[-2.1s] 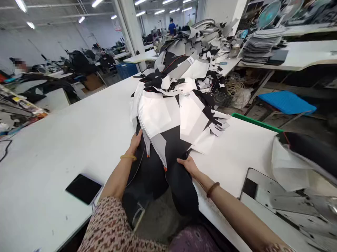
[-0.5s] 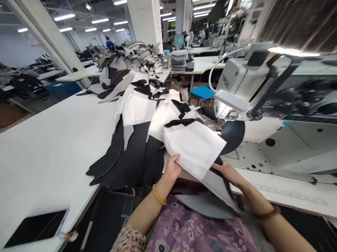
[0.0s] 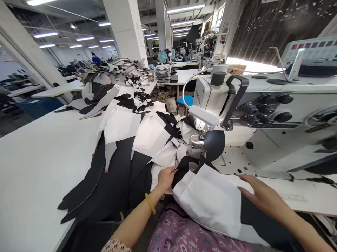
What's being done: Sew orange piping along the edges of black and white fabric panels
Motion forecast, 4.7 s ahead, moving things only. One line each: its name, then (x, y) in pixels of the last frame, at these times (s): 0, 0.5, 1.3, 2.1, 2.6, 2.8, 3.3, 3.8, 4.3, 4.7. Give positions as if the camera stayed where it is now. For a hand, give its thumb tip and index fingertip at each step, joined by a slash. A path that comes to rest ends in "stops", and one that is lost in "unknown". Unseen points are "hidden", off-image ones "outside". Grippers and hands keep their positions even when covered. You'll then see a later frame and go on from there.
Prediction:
black and white fabric panel with orange piping: (216, 200) (209, 192) (204, 170) (213, 167) (214, 165) (214, 165) (214, 167) (213, 166) (224, 167) (236, 162)
left hand: (178, 171)/(178, 167) (185, 163)/(186, 163) (193, 135)/(190, 127) (195, 149)/(202, 144) (198, 148)/(203, 142) (198, 147)/(204, 142) (198, 150)/(205, 145) (199, 148)/(204, 143) (199, 147)/(204, 141) (201, 150)/(204, 148)
right hand: (236, 190)/(235, 180) (186, 164)/(189, 166) (198, 143)/(201, 146) (211, 134)/(214, 144) unknown

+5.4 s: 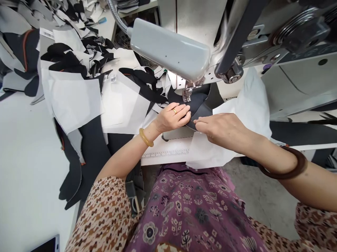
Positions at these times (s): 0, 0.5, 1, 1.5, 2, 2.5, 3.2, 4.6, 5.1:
black and white fabric panel with orange piping: (232, 119) (230, 116) (226, 123) (231, 116) (225, 118) (234, 124) (254, 132) (237, 133) (244, 127)
left hand: (187, 116)/(189, 115) (186, 114)/(189, 110) (189, 109)/(186, 111) (185, 115)/(189, 112) (183, 110)/(187, 109) (187, 111)/(183, 116) (187, 112)/(188, 112) (188, 108)/(188, 105) (186, 112)/(191, 111)
right hand: (213, 126)/(209, 132) (209, 117)/(205, 123) (210, 112)/(203, 116) (203, 116)/(202, 122) (204, 111)/(203, 119) (206, 135)/(209, 131) (210, 123)/(209, 122) (210, 107)/(205, 109) (206, 118)/(204, 125)

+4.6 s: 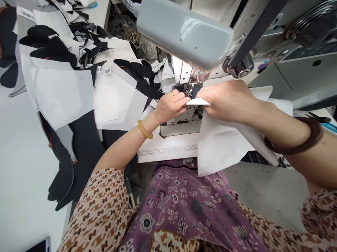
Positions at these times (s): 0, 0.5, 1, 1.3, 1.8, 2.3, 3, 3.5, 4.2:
black and white fabric panel with orange piping: (237, 130) (244, 124) (237, 122) (235, 125) (255, 137) (251, 124) (246, 119) (238, 132) (236, 124)
left hand: (189, 105)/(188, 102) (187, 108)/(191, 108) (183, 102)/(185, 105) (189, 107)/(188, 110) (194, 103)/(187, 106) (188, 108)/(190, 108) (189, 105)/(189, 103) (191, 103)/(184, 105) (184, 105)/(187, 103)
right hand: (212, 103)/(206, 105) (207, 115)/(204, 122) (199, 112)/(196, 118) (210, 129)/(206, 126) (214, 124)/(217, 114) (201, 119)/(198, 123) (209, 109)/(203, 115) (204, 107)/(200, 109) (192, 114)/(190, 114)

